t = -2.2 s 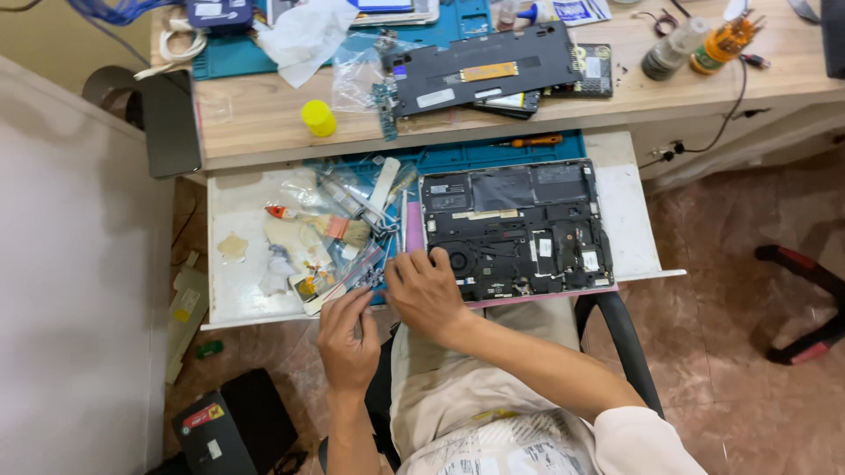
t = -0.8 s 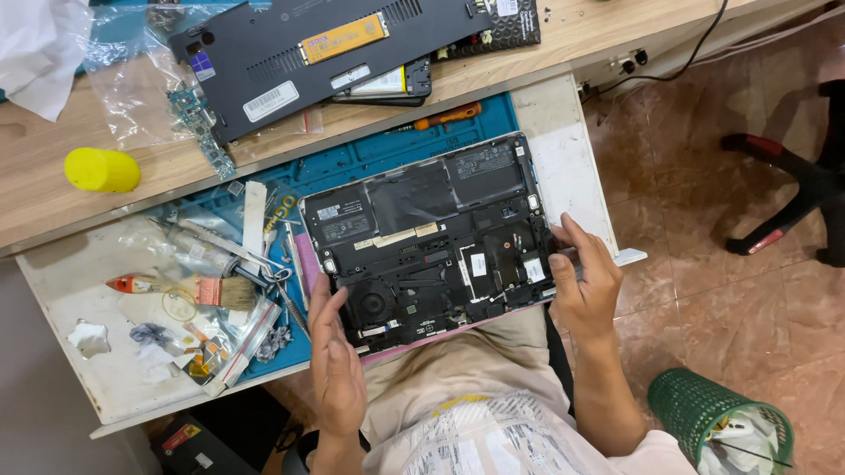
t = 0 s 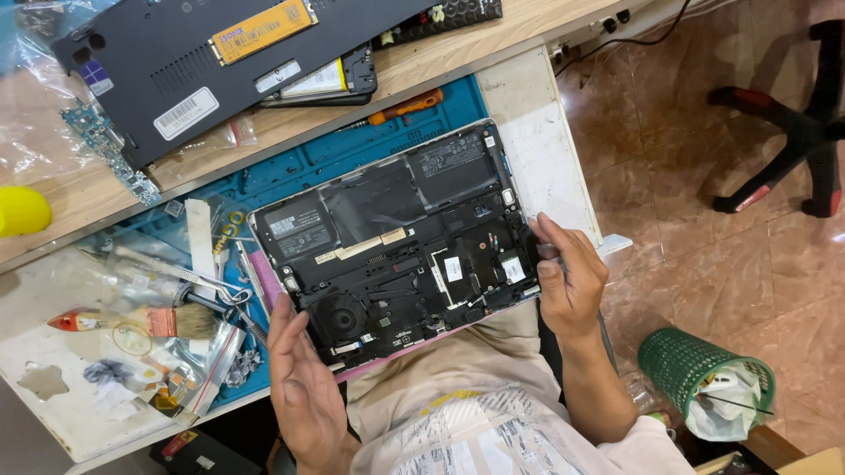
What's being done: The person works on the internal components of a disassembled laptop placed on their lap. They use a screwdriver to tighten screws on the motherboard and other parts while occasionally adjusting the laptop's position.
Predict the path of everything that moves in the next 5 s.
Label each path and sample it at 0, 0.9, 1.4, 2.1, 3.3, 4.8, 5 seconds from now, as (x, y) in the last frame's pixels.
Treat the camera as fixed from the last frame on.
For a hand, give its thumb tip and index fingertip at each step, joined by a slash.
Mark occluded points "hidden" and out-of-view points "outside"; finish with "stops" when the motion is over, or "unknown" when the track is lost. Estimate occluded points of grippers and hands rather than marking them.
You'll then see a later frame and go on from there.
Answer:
opened black laptop: (395, 245) (398, 241) (398, 250) (412, 245) (403, 245) stops
gray precision screwdriver with red cap: hidden hidden hidden hidden (454, 389) (693, 345) (666, 321)
left hand: (287, 382)/(303, 318) (299, 366)/(308, 314) (308, 370)/(309, 325) (284, 339)/(272, 360) (454, 398)/(449, 382) (539, 349)/(524, 315) (521, 309)/(513, 298)
right hand: (548, 265)/(541, 219) (527, 276)/(529, 265) (518, 267)/(527, 263) (532, 259)/(531, 252) (601, 352)/(579, 338) (700, 358)/(655, 344) (664, 326)/(638, 313)

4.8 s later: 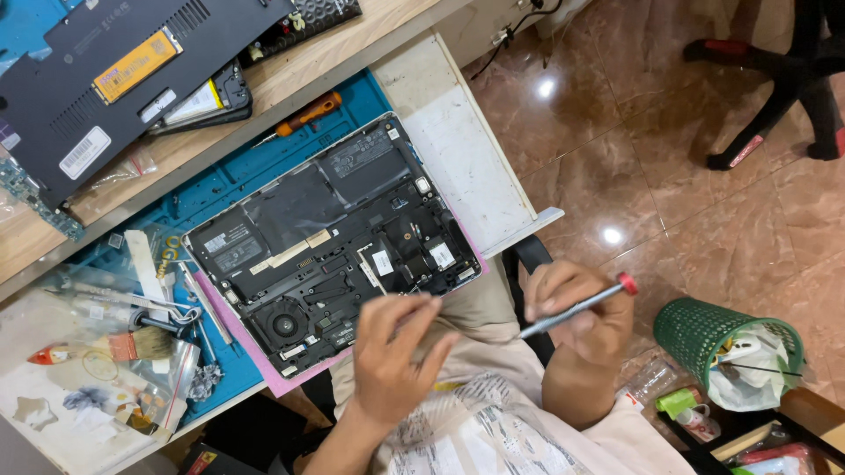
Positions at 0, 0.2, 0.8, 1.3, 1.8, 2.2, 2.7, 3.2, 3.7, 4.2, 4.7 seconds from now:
gray precision screwdriver with red cap: (576, 309) (562, 288) (509, 280) (494, 286) (505, 290) (503, 285) (498, 281) (473, 317) (466, 311) (482, 295) (486, 297)
left hand: (460, 334)/(437, 302) (438, 297)/(426, 287) (425, 285)/(418, 289) (419, 278)/(413, 280) (431, 287)/(424, 287) (421, 283)/(416, 288) (418, 285)/(416, 290) (420, 284)/(415, 288) (419, 287)/(413, 291) (361, 323)/(361, 320) (253, 373)/(246, 355)
right hand: (579, 320)/(545, 312) (556, 294)/(539, 284) (499, 280)/(494, 269) (478, 288)/(475, 276) (487, 288)/(482, 287) (481, 290)/(482, 280) (484, 283)/(487, 269) (446, 308)/(441, 295) (445, 304)/(436, 294) (468, 294)/(460, 286) (471, 297)/(475, 281)

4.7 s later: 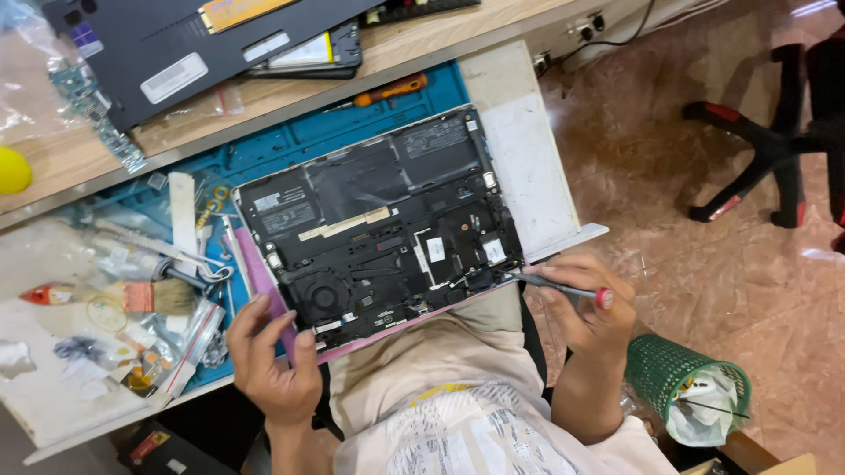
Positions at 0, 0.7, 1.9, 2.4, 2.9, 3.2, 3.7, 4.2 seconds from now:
gray precision screwdriver with red cap: (560, 288) (542, 288) (448, 286) (442, 283) (420, 284) (419, 286) (408, 297) (403, 289)
left hand: (302, 334)/(290, 315) (313, 327)/(307, 303) (324, 317)/(305, 302) stops
right hand: (542, 286)/(551, 271) (520, 291)/(536, 273) (439, 294)/(465, 255) (433, 290)/(454, 251) (412, 288)/(422, 256) (413, 289)/(421, 263) (398, 304)/(379, 308) (402, 292)/(398, 268)

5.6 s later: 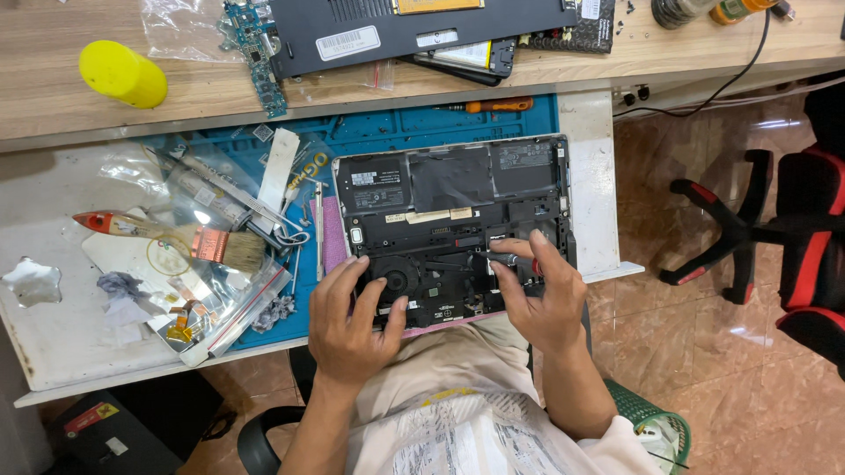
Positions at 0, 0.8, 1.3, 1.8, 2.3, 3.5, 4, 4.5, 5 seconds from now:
gray precision screwdriver with red cap: (512, 263) (499, 260) (502, 267) (463, 262) (451, 273) (458, 297) (466, 299) (591, 286) (581, 283)
left hand: (404, 296)/(385, 282) (404, 296)/(385, 281) (404, 297)/(385, 283) (403, 297)/(384, 283) (403, 299)/(384, 283) (403, 300)/(384, 283) (405, 302)/(386, 285) (464, 272)/(420, 234) (475, 244)/(426, 239)
right hand: (496, 263)/(535, 230) (478, 272)/(504, 236) (484, 273)/(536, 233) (454, 266)/(480, 231) (439, 281)/(440, 252) (450, 311)/(449, 297) (455, 304)/(445, 290) (593, 285)/(636, 253) (584, 281)/(618, 249)

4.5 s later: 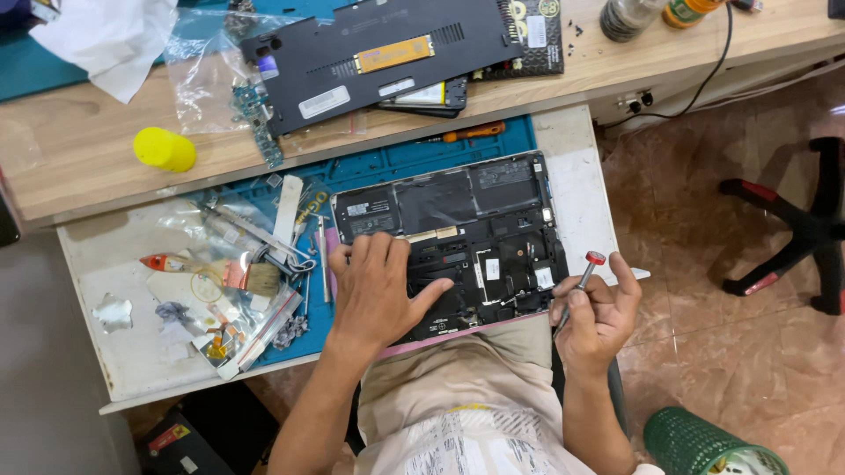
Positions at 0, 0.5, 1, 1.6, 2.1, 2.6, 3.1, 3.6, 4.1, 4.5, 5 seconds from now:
gray precision screwdriver with red cap: (577, 293) (571, 291) (569, 291) (564, 289) (570, 289) (570, 289) (569, 288) (567, 290) (412, 275) (371, 271) (357, 257)
left hand: (447, 286)/(404, 254) (454, 260)/(410, 259) (422, 243)/(391, 265) (352, 280)/(372, 273) (344, 297)/(365, 265) (353, 287)/(365, 272) (344, 285)/(366, 275) (345, 282)/(363, 277) (367, 343)/(345, 305) (394, 348)/(340, 318) (391, 348)/(340, 320)
right hand: (579, 292)/(619, 257) (573, 289)/(605, 255) (572, 289)/(602, 255) (566, 287)/(594, 252) (573, 285)/(595, 254) (571, 285)/(593, 254) (572, 283)/(594, 253) (569, 286)/(590, 250) (399, 278)/(387, 266) (377, 270)/(369, 267) (366, 265)/(366, 267)

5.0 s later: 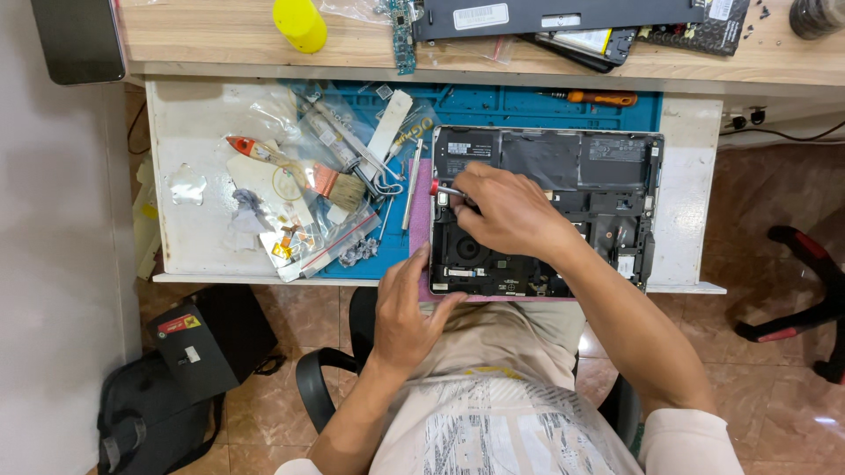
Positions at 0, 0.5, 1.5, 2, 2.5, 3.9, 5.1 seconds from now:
gray precision screwdriver with red cap: (454, 193) (467, 192) (463, 190) (648, 185) (618, 194) (609, 174) (612, 189)
left hand: (466, 292)/(426, 251) (467, 290)/(434, 252) (469, 291)/(437, 249) (526, 305)/(552, 208) (526, 303)/(551, 204) (534, 312)/(523, 194) (491, 272)/(442, 221)
right hand: (463, 204)/(459, 206) (465, 199)/(462, 204) (475, 198)/(472, 197) (623, 180)/(605, 181) (625, 198)/(608, 185) (594, 189)/(615, 195) (595, 196)/(621, 202)

